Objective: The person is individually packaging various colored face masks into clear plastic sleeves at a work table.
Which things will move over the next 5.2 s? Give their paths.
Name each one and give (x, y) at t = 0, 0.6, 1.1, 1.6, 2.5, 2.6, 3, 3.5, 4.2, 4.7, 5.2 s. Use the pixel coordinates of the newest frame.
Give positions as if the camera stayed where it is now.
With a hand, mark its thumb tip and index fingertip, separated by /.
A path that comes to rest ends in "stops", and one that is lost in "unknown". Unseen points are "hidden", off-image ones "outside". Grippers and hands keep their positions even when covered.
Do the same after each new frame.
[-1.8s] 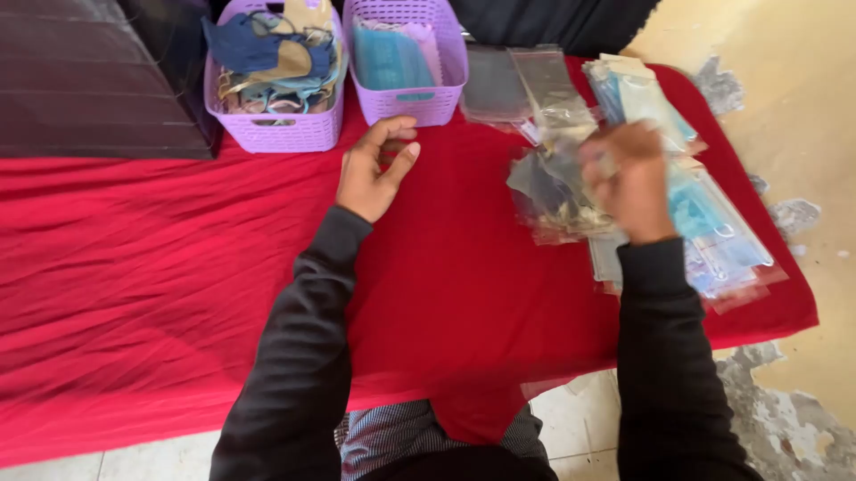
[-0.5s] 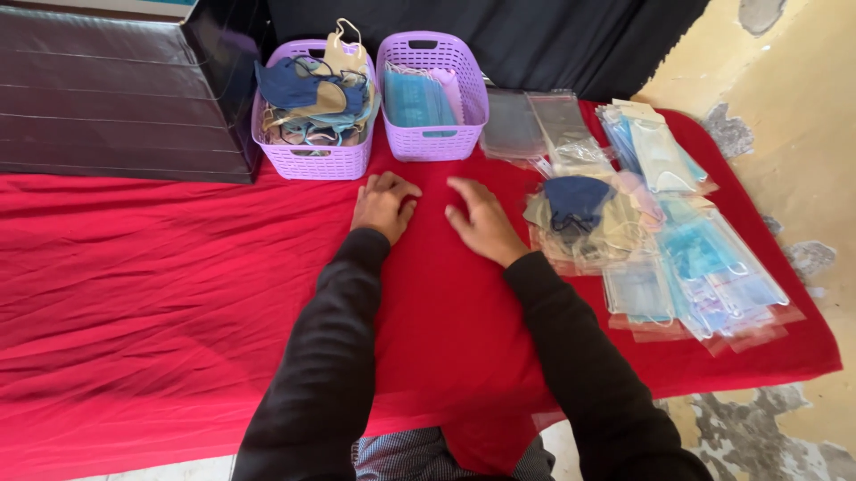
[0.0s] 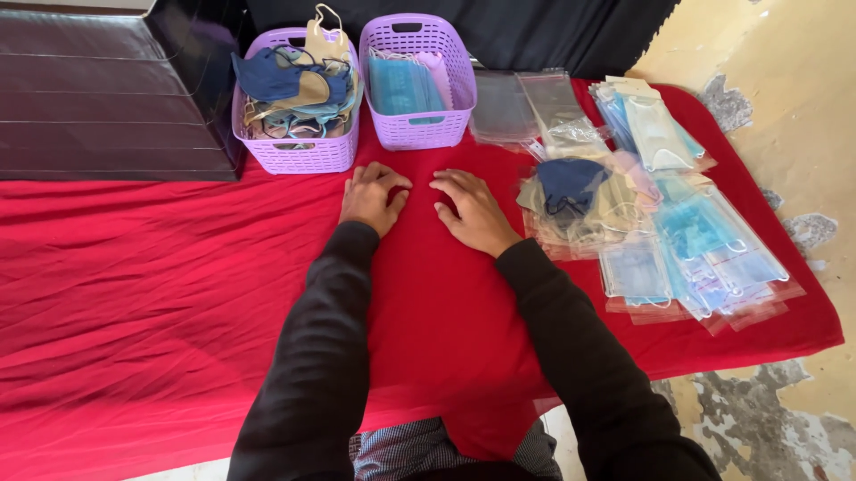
blue fabric face mask: (269, 76) (269, 76) (269, 76) (273, 76) (333, 105) (351, 121) (398, 187) (411, 225) stops
clear plastic sleeve: hidden hidden hidden hidden hidden hidden hidden (503, 104) (502, 124) (502, 117) (518, 108)
left hand: (405, 196)/(407, 189) (406, 197)/(408, 190) (386, 206)/(383, 186) (359, 194)/(352, 193) (304, 141)/(323, 150) (312, 142)/(317, 149) (376, 169)/(364, 163) (393, 191)/(388, 177) stops
right hand: (439, 205)/(429, 186) (425, 178)/(415, 164) (280, 123)/(270, 97) (250, 117)/(255, 115) (394, 124)/(374, 111) (411, 135)/(388, 123) (448, 160)/(426, 143) (485, 145)/(486, 128) (519, 115)/(513, 108) (491, 124)/(519, 125) (537, 80)/(541, 82)

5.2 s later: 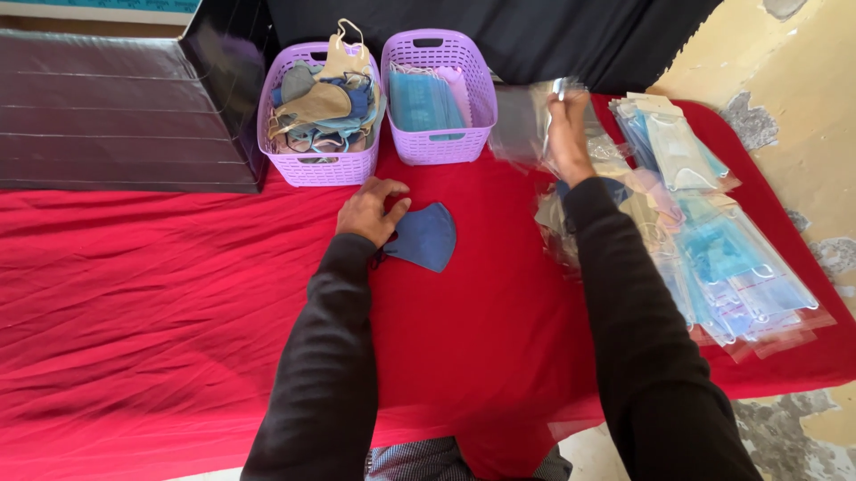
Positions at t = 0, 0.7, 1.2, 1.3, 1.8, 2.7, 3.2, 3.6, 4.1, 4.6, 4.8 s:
clear plastic sleeve: (538, 123) (468, 186) (452, 194) (451, 191) (449, 188) (464, 180) (431, 164) (430, 199) (436, 198) (424, 194) (389, 184)
left hand: (404, 202)/(404, 191) (451, 195)/(448, 180) (447, 195)/(441, 179) (443, 191)/(436, 183) (439, 188)/(431, 183) (419, 174)/(421, 173) (409, 170)/(400, 145) (383, 167)/(396, 136) (426, 184)/(423, 146) (416, 170)/(413, 141) (363, 155)/(361, 128)
right hand: (557, 96)/(561, 98) (484, 182)/(488, 170) (489, 183)/(489, 183) (494, 180)/(492, 183) (486, 186)/(493, 168) (494, 190)/(482, 184) (474, 204)/(456, 163) (429, 248)/(405, 214) (433, 246)/(424, 191) (435, 248)/(413, 206) (461, 217)/(452, 197)

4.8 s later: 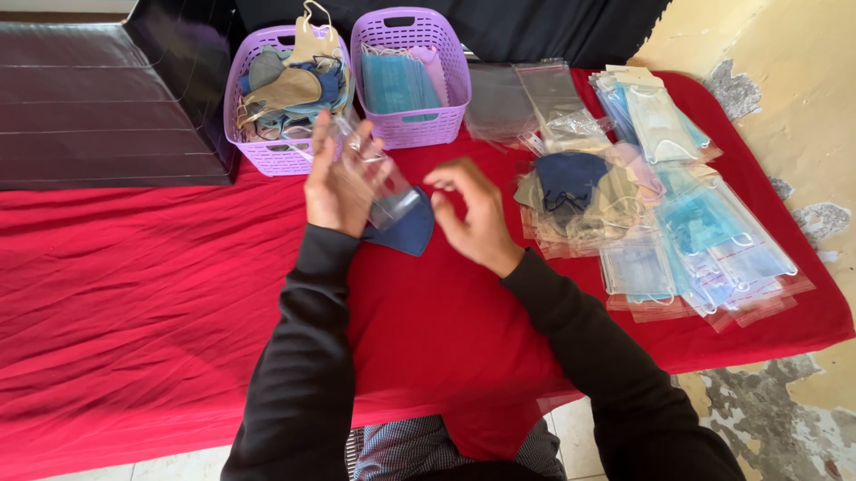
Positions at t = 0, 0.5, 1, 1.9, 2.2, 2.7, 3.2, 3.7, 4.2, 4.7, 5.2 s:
blue fabric face mask: (404, 224) (403, 225) (457, 190) (438, 197) (422, 183) (441, 189) (431, 197) (439, 198) (434, 185) (425, 163) (437, 162)
clear plastic sleeve: (361, 170) (358, 169) (344, 164) (404, 122) (402, 108) (405, 129) (407, 145) (424, 170) (419, 156) (411, 145) (415, 141)
left hand: (331, 141)/(329, 114) (312, 137)/(307, 108) (293, 138)/(284, 106) (416, 183)/(404, 123) (393, 170)/(373, 112) (394, 167)/(425, 131) (390, 160)/(393, 118) (402, 177)/(396, 122) (398, 177)/(395, 125) (391, 171)/(380, 113) (399, 176)/(391, 117)
right hand: (433, 200)/(423, 180) (414, 227)/(419, 199) (473, 163)/(485, 125) (452, 168)/(470, 152) (439, 182)/(459, 152) (451, 168)/(455, 167) (444, 180)/(453, 182) (453, 173)/(466, 186) (461, 166)/(463, 174) (458, 174)/(469, 153) (467, 166)/(479, 155)

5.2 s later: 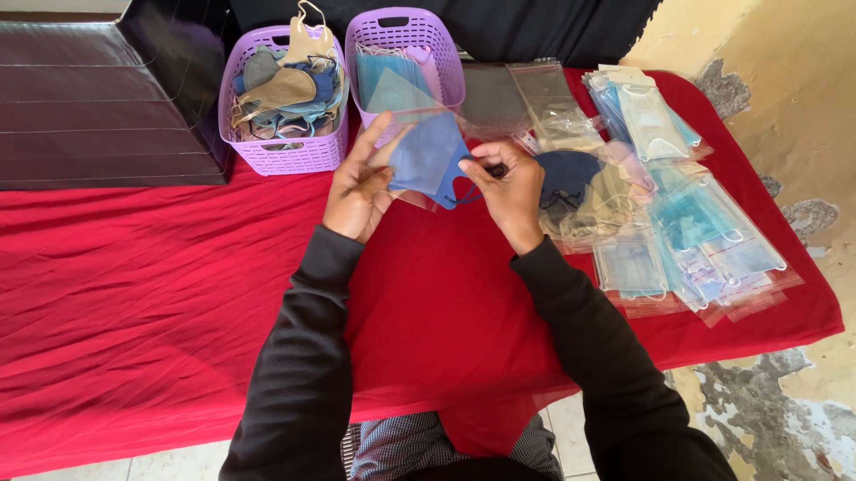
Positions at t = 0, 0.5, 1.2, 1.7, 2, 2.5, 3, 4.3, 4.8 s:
blue fabric face mask: (428, 158) (425, 161) (417, 154) (404, 143) (402, 142) (395, 139) (401, 137) (398, 125) (401, 128)
left hand: (393, 173)/(384, 115) (393, 170)/(398, 123) (373, 154)/(396, 118) (352, 142)/(368, 105) (358, 145)/(387, 125) (340, 139)/(376, 124) (366, 146)/(383, 128) (389, 155)/(406, 149) (377, 146)/(400, 141)
right hand: (460, 164)/(472, 153) (462, 161)/(459, 152) (465, 160)/(461, 144) (458, 169)/(452, 145) (463, 172)/(448, 143) (448, 185)/(438, 153) (449, 186)/(440, 141) (456, 198)/(441, 145) (459, 186)/(443, 139)

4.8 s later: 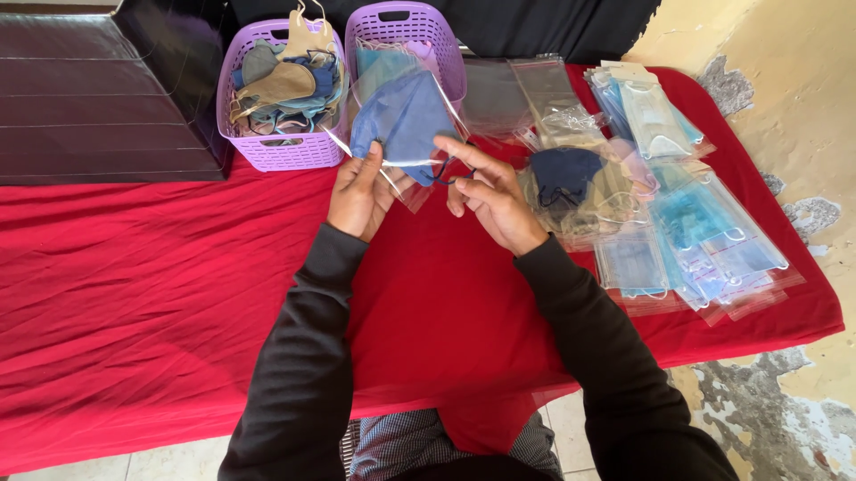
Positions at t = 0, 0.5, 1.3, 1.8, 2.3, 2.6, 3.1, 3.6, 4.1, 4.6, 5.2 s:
blue fabric face mask: (403, 124) (409, 130) (406, 126) (406, 126) (407, 136) (406, 144) (399, 161) (397, 167) (396, 173) (397, 172) (377, 155)
clear plastic sleeve: (399, 131) (408, 134) (407, 136) (407, 131) (414, 144) (415, 152) (408, 165) (407, 171) (405, 176) (405, 172) (396, 154)
left hand: (378, 143)/(402, 137) (379, 141)/(400, 138) (409, 161)/(418, 151) (418, 173)/(427, 158) (399, 159)/(402, 154) (376, 163)/(386, 168) (387, 165)/(389, 161) (397, 170)/(392, 166) (408, 176)/(397, 168) (406, 170)/(397, 163) (376, 147)/(373, 155)
right hand: (461, 184)/(445, 136) (470, 177)/(456, 133) (466, 175)/(455, 128) (470, 177)/(457, 126) (471, 179)/(453, 132) (476, 182)/(457, 142) (464, 190)/(441, 149) (459, 194)/(438, 160) (456, 197)/(435, 165) (451, 199)/(430, 163) (471, 160)/(473, 132)

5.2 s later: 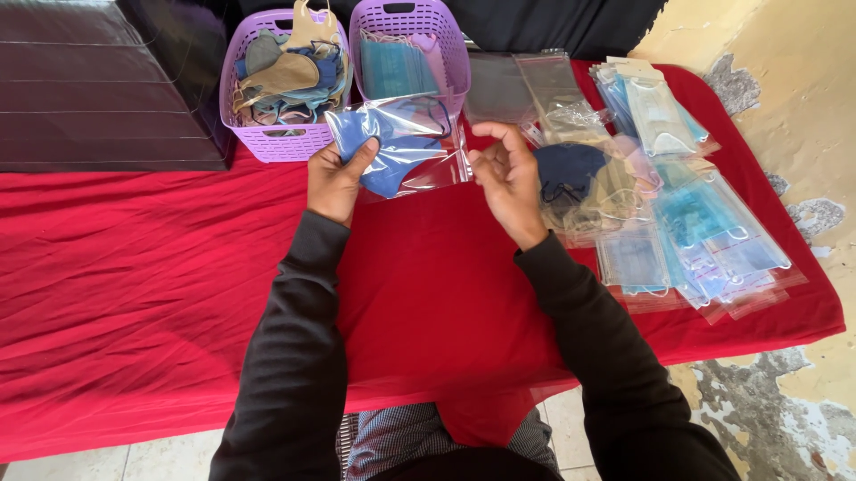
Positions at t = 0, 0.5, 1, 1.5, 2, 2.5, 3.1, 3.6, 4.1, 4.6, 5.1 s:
blue fabric face mask: (380, 148) (396, 154) (403, 157) (407, 168) (408, 227) (408, 219) (410, 195) (429, 184) (536, 105) (567, 169) (558, 189)
clear plastic sleeve: (399, 147) (408, 152) (413, 157) (416, 168) (413, 215) (414, 206) (414, 189) (430, 176) (539, 96) (568, 182) (561, 198)
left hand: (378, 140)/(376, 148) (398, 144)/(393, 151) (406, 147)/(399, 156) (417, 162)/(409, 155) (422, 181)/(420, 159) (420, 172)/(417, 165) (411, 159)/(405, 148) (420, 179)/(412, 174) (400, 167)/(398, 163) (396, 184)/(398, 182) (389, 178)/(387, 174)
right hand: (474, 154)/(476, 126) (444, 165)/(452, 143) (442, 169)/(442, 144) (453, 161)/(448, 148) (426, 195)/(422, 197) (432, 182)/(440, 142) (441, 180)/(458, 127) (449, 169)/(455, 153) (570, 94)/(576, 91) (612, 220)/(590, 202) (533, 150)/(512, 133)

